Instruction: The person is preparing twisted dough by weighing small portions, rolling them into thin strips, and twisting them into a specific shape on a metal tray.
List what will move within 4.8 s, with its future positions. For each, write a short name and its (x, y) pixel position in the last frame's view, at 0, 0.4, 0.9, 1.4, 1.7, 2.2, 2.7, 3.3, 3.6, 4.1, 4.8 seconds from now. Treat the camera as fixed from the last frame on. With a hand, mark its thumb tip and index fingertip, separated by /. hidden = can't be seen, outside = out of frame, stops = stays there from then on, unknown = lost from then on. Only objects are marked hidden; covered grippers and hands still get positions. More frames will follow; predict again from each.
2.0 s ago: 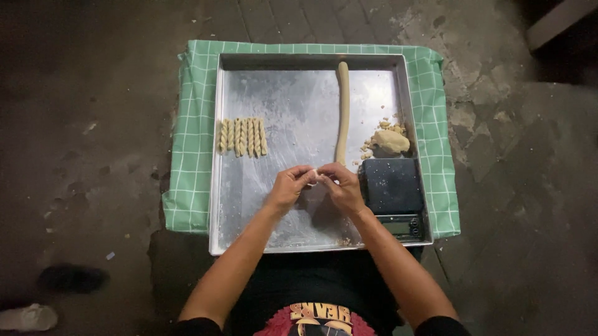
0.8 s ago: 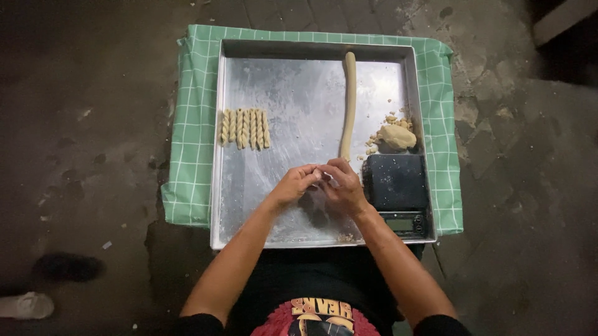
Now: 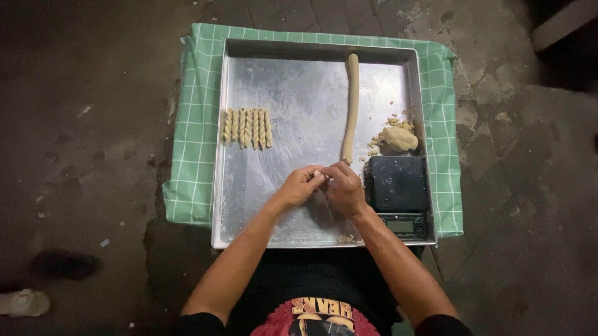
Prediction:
small piece of dough: (319, 174) (319, 174) (317, 173) (320, 173) (316, 173) (317, 171) (295, 157) (315, 164) (327, 168) hidden hidden
left hand: (324, 177)/(327, 172) (324, 180)/(328, 176) (324, 178)/(326, 171) (326, 177)/(328, 170) (327, 176)/(326, 174) (321, 174)/(324, 172) (292, 149)/(297, 153) (300, 150)/(299, 147) (323, 173)/(324, 160) (336, 226)/(365, 166) (349, 262)/(345, 177)
right hand: (318, 179)/(322, 174) (320, 177)/(319, 170) (318, 177)/(322, 172) (319, 179)/(317, 168) (319, 179)/(320, 171) (315, 179)/(317, 171) (313, 158)/(307, 143) (323, 157)/(328, 160) (349, 148)/(342, 141) (362, 175)/(348, 134) (381, 192)/(359, 143)

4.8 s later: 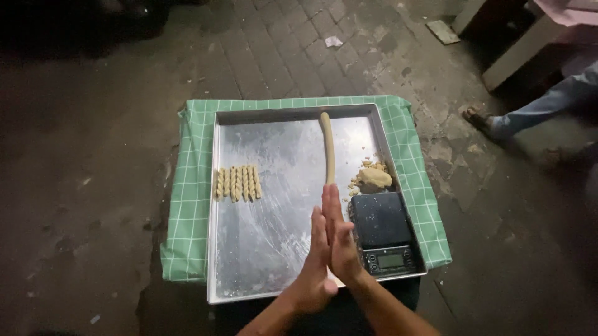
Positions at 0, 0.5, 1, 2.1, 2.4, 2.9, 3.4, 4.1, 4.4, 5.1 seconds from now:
left hand: (329, 284)/(320, 213) (328, 248)/(312, 199) (320, 254)/(307, 203) (313, 265)/(310, 206) (324, 281)/(320, 212) (322, 263)/(316, 205) (320, 249)/(306, 200) (342, 251)/(333, 202) (336, 298)/(321, 220) (309, 227)/(295, 190)
right hand: (352, 223)/(331, 187) (338, 248)/(312, 216) (357, 256)/(322, 217) (344, 285)/(321, 237) (337, 283)/(318, 212) (348, 272)/(316, 233) (359, 256)/(342, 201) (351, 264)/(330, 212) (337, 281)/(319, 221) (331, 276)/(316, 221)

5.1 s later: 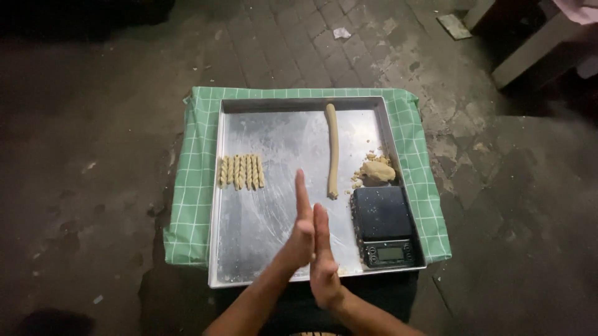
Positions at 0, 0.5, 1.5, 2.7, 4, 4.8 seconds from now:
small piece of dough: hidden hidden hidden hidden (307, 229) (304, 202)
left hand: (315, 215)/(302, 178) (308, 250)/(307, 197) (286, 220)/(301, 186) (296, 214)/(299, 183) (297, 232)/(299, 226) (305, 248)/(300, 205)
right hand: (336, 264)/(322, 210) (344, 216)/(334, 179) (317, 208)/(328, 170) (311, 226)/(322, 194) (314, 230)/(310, 225) (297, 234)/(306, 203)

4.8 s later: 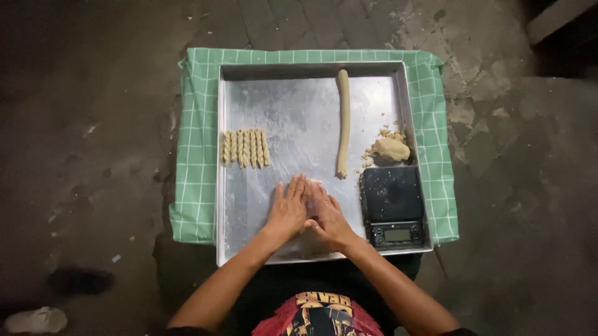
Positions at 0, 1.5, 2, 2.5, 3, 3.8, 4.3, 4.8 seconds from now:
small piece of dough: (312, 183) hidden (298, 177) (312, 172) (309, 171) hidden hidden hidden
left hand: (311, 226)/(307, 183) (322, 218)/(316, 181) (320, 213)/(312, 182) (309, 202)/(312, 169) (306, 208)/(305, 172) (325, 208)/(310, 173) (313, 193)/(308, 163) (307, 190)/(303, 160)
right hand: (303, 223)/(314, 185) (292, 196)/(297, 158) (300, 200)/(306, 176) (303, 206)/(313, 169) (302, 208)/(313, 172) (297, 207)/(308, 169) (299, 199)/(310, 162) (299, 194)/(312, 161)

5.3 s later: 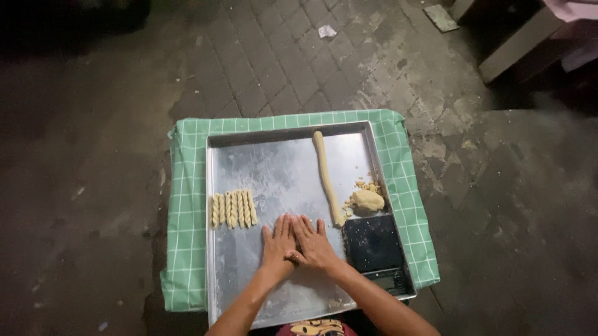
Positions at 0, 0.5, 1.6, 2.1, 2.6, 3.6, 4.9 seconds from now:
small piece of dough: hidden hidden (292, 218) (293, 217) (296, 222) (298, 228) (295, 230)
left hand: (299, 247)/(293, 219) (297, 239)/(295, 214) (304, 246)/(297, 219) (302, 237)/(293, 211) (296, 251)/(292, 224) (297, 255)/(292, 229) (306, 265)/(297, 234)
right hand: (287, 253)/(295, 218) (289, 249)/(298, 214) (286, 254)/(295, 217) (289, 243)/(297, 211) (288, 255)/(297, 221) (287, 260)/(295, 226) (289, 273)/(293, 233)

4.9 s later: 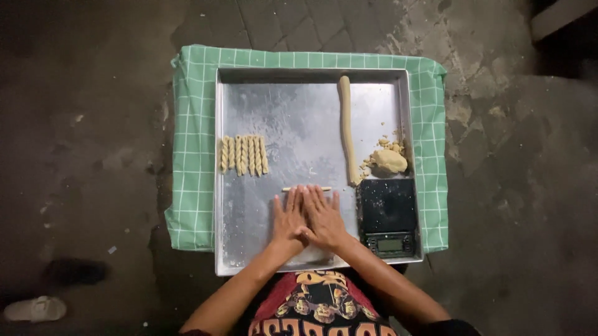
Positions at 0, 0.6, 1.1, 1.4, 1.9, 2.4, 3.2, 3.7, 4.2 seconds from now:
small piece of dough: (306, 189) (309, 183) (308, 183) (308, 183) (309, 191) (307, 187) (306, 188) (305, 202) (303, 201)
left hand: (314, 224)/(309, 193) (309, 203)/(306, 178) (311, 214)/(302, 182) (303, 209)/(302, 178) (308, 219)/(303, 191) (306, 211)/(300, 184) (300, 219)/(296, 189) (297, 222)/(287, 198) (281, 204)/(281, 194)
right hand: (296, 230)/(304, 191) (299, 207)/(310, 176) (300, 214)/(310, 181) (300, 210)/(311, 179) (291, 229)/(300, 191) (294, 217)/(304, 183) (295, 222)/(305, 190) (311, 232)/(314, 206) (320, 208)/(318, 197)

